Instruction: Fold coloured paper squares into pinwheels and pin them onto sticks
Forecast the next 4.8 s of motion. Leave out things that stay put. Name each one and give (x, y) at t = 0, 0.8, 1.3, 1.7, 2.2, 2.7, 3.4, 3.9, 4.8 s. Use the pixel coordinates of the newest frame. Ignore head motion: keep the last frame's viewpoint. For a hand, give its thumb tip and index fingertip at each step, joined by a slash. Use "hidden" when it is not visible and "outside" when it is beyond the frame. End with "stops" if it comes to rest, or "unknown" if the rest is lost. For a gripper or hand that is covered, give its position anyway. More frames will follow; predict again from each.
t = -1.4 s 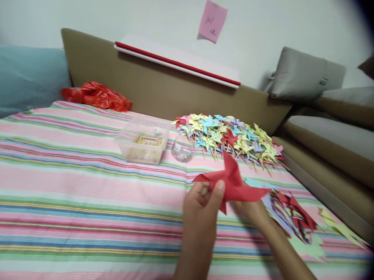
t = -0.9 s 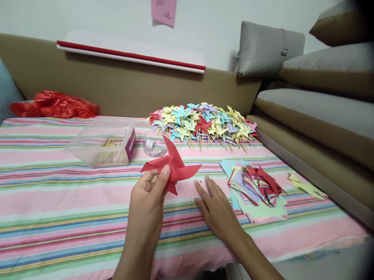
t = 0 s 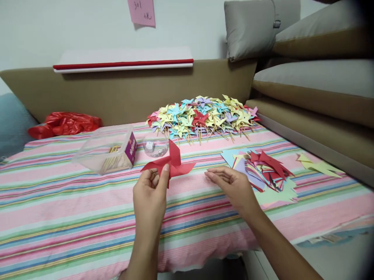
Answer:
red paper pinwheel: (170, 165) (196, 170) (197, 169) (198, 171) (200, 171) (203, 171) (202, 173) (201, 177) (186, 175)
left hand: (170, 166)/(167, 175) (198, 172)/(187, 186) (199, 174)/(189, 188) (199, 176)/(189, 189) (201, 177)/(197, 185) (202, 179)/(199, 182) (198, 177)/(196, 183) (197, 180)/(199, 178) (132, 164)/(133, 169)
right hand: (209, 173)/(208, 173) (200, 178)/(197, 180) (201, 177)/(199, 178) (201, 178)/(202, 180) (203, 176)/(204, 176) (204, 177)/(202, 171) (202, 176)/(202, 170) (206, 174)/(206, 175) (186, 176)/(190, 179)

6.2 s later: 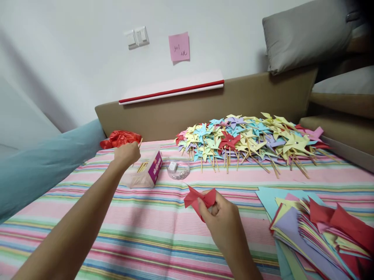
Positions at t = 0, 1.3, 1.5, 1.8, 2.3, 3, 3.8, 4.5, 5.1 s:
red paper pinwheel: (199, 200) (205, 217) (205, 218) (207, 219) (212, 210) (220, 189) (181, 164) (202, 97) hidden
thin wooden stick: (140, 143) (203, 189) (204, 192) (206, 196) (208, 195) (201, 193) (191, 193) (213, 106) hidden
left hand: (146, 145)/(142, 147) (186, 200)/(194, 195) (185, 201)/(194, 199) (186, 202)/(194, 205) (184, 201)/(196, 202) (197, 199)/(204, 201) (190, 184)/(194, 184) (213, 218)/(215, 231) (231, 236)/(227, 247)
right hand: (201, 199)/(203, 208) (208, 214)/(198, 214) (208, 212)/(197, 212) (209, 212)/(200, 212) (211, 206)/(209, 208) (214, 190)/(226, 185) (192, 201)/(194, 216) (215, 110)/(218, 121) (301, 132)/(306, 140)

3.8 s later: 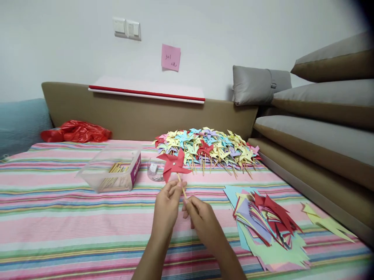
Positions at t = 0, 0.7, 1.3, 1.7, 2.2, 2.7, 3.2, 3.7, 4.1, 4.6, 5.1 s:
red paper pinwheel: (174, 164) (193, 109) hidden hidden hidden hidden hidden hidden hidden hidden hidden
thin wooden stick: (183, 191) (200, 119) hidden hidden hidden hidden hidden hidden hidden hidden hidden
red paper square with slits: hidden hidden hidden hidden (268, 199) (275, 202) (271, 202) (207, 219) (201, 215) (194, 204) (202, 201)
left hand: (184, 182)/(185, 183) (200, 212)/(201, 222) (214, 224)/(209, 235) (220, 240)/(210, 254) (224, 244)/(212, 252) (225, 250)/(213, 257) (222, 243)/(215, 251) (206, 219)/(204, 212) (203, 213)/(201, 209) (197, 208)/(194, 200) (204, 213)/(202, 205)
right hand: (185, 197)/(184, 212) (202, 122)/(203, 132) (255, 147)/(256, 153) (283, 209)/(286, 202) (272, 200)/(271, 197) (291, 201)/(282, 199) (299, 203)/(285, 204) (225, 208)/(220, 208) (228, 209)/(224, 194) (204, 227)/(202, 217) (214, 216)/(212, 216)

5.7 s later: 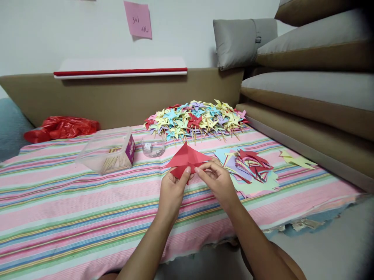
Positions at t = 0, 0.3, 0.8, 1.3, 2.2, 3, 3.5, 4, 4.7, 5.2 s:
red paper square with slits: (187, 159) (189, 160) (185, 160) (197, 168) (203, 165) (198, 168) (196, 170) (196, 171) (195, 160) (167, 152)
left hand: (194, 167)/(193, 169) (193, 166)/(192, 167) (190, 166)/(187, 166) (199, 173)/(195, 167) (205, 176)/(203, 174) (197, 171)/(196, 173) (197, 172)/(196, 176) (197, 173)/(196, 178) (195, 167)/(190, 167) (163, 150)/(165, 157)
right hand: (196, 169)/(198, 171) (196, 169)/(198, 171) (202, 163)/(205, 163) (198, 171)/(196, 171) (205, 164)/(198, 163) (199, 168)/(195, 166) (199, 167)/(194, 169) (198, 171)/(194, 172) (196, 163)/(195, 162) (182, 164)/(192, 143)

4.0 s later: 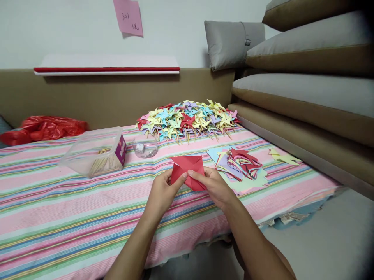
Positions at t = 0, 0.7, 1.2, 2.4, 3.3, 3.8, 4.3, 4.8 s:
red paper square with slits: (188, 171) (187, 160) (157, 152) (166, 156) (170, 155) (169, 156) (178, 165) (181, 163)
left hand: (188, 173)/(188, 178) (186, 167)/(182, 167) (154, 151)/(156, 158) (166, 159)/(165, 167) (171, 161)/(167, 167) (167, 158)/(161, 159) (176, 166)/(169, 150) (175, 162)/(172, 153)
right hand: (189, 171)/(186, 172) (187, 163)/(187, 162) (174, 165)/(183, 143) (168, 163)/(173, 166) (170, 162)/(175, 167) (187, 151)/(191, 149) (176, 167)/(177, 165) (177, 164)/(177, 165)

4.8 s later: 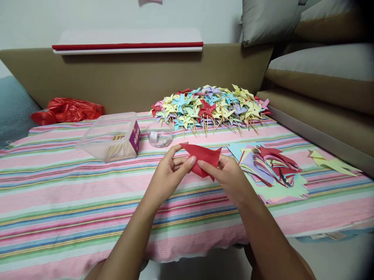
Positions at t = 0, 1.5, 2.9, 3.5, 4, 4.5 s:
red paper square with slits: (202, 159) (209, 148) (189, 150) (193, 150) (189, 151) (188, 151)
left hand: (197, 158)/(191, 145) (203, 158)/(196, 155) (189, 152)/(183, 162) (194, 154)/(189, 160) (191, 153)/(184, 164) (189, 152)/(185, 160)
right hand: (198, 160)/(196, 159) (207, 148)/(205, 147) (196, 156)/(195, 159) (196, 155)/(198, 160) (196, 156)/(198, 160) (192, 167)/(196, 161)

